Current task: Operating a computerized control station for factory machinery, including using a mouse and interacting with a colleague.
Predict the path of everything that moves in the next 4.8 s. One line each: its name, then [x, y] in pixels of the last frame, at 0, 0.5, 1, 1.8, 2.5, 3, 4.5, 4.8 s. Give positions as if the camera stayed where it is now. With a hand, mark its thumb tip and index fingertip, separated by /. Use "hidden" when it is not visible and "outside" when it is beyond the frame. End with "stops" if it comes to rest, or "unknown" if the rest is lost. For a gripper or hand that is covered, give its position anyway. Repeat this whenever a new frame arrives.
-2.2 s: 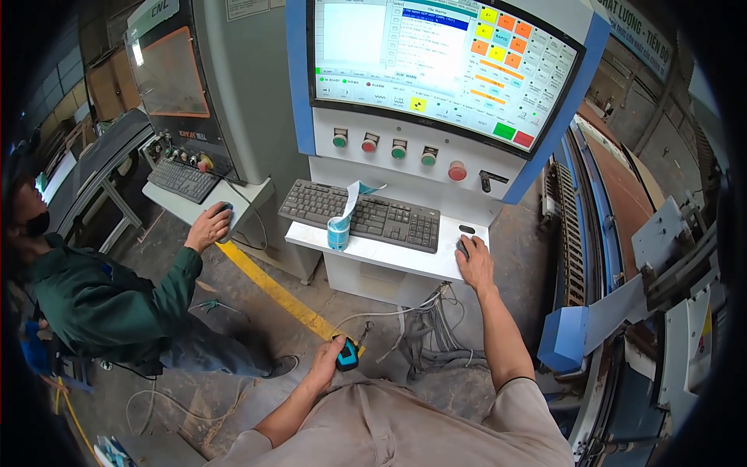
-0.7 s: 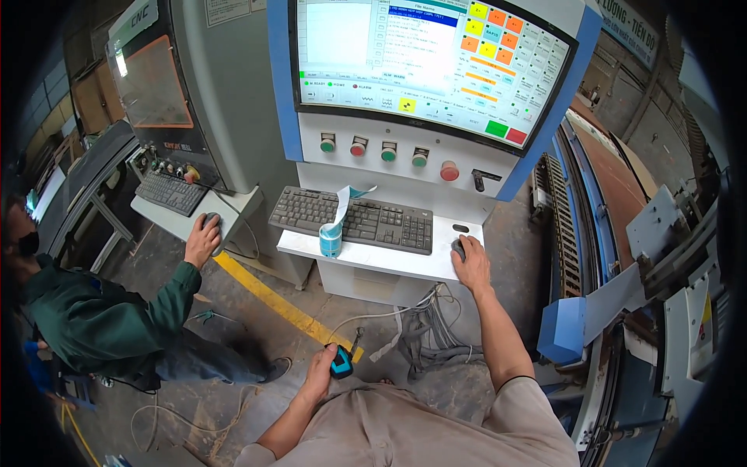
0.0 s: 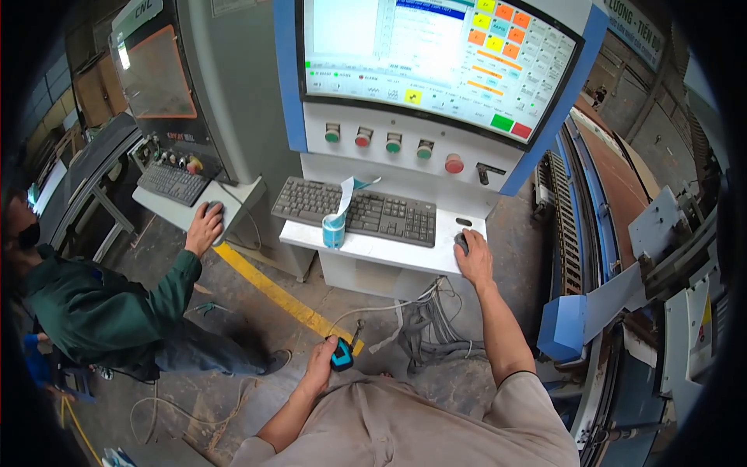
teal tape measure with wrench: [341, 355] [342, 355] [342, 358] [335, 363] [323, 373] [329, 369] stops
roll of blue labels: [335, 226] [335, 226] [335, 226] [335, 226] [339, 224] [369, 229] [396, 242] [395, 239]
left hand: [332, 336]/[341, 353] [331, 338]/[342, 354] [335, 339]/[343, 355] [324, 343]/[333, 359] [309, 355]/[319, 371] [313, 352]/[331, 361] stops
right hand: [458, 247]/[465, 230] [460, 248]/[468, 230] [460, 248]/[468, 230] [396, 227]/[393, 204] [365, 187]/[361, 181] [387, 226]/[385, 228] [430, 245]/[417, 231] [428, 239]/[414, 225]

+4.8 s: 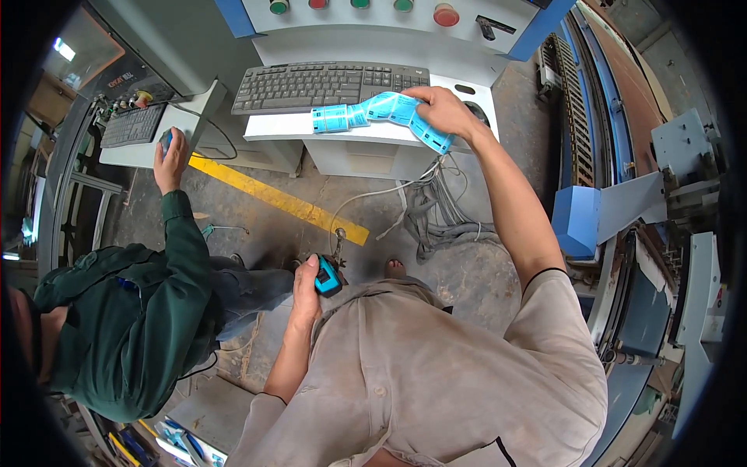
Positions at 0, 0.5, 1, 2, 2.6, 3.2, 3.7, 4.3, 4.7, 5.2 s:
left hand: [308, 257]/[329, 264] [308, 255]/[323, 263] [309, 247]/[323, 262] [309, 247]/[323, 265] [315, 247]/[328, 263] stops
right hand: [422, 108]/[403, 94] [411, 104]/[406, 89] [467, 121]/[478, 101] [461, 122]/[467, 100] stops

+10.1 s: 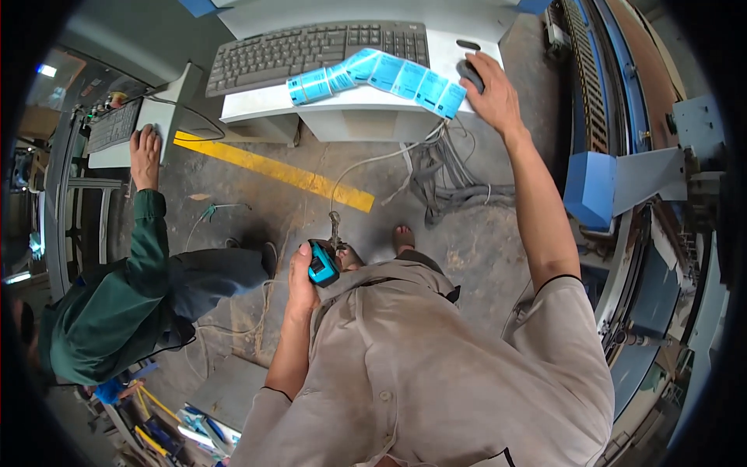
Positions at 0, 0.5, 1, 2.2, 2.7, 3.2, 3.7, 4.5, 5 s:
teal tape measure with wrench: [322, 265] [332, 274] [333, 282] [342, 267] [342, 248] stops
left hand: [301, 243]/[328, 249] [315, 250]/[338, 260] [319, 258]/[339, 270] [329, 248]/[342, 264] [326, 230]/[345, 243] [326, 230]/[342, 245] [322, 232]/[339, 248] stops

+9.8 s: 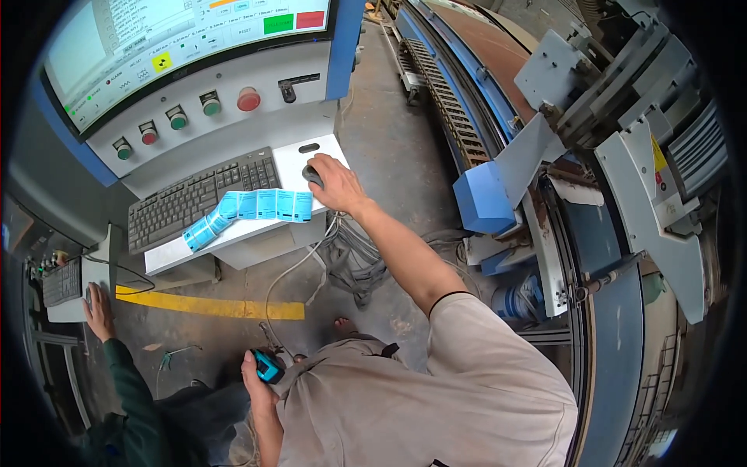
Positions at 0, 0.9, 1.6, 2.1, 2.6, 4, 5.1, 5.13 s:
left hand: [244, 353]/[262, 351] [257, 348]/[275, 358] stops

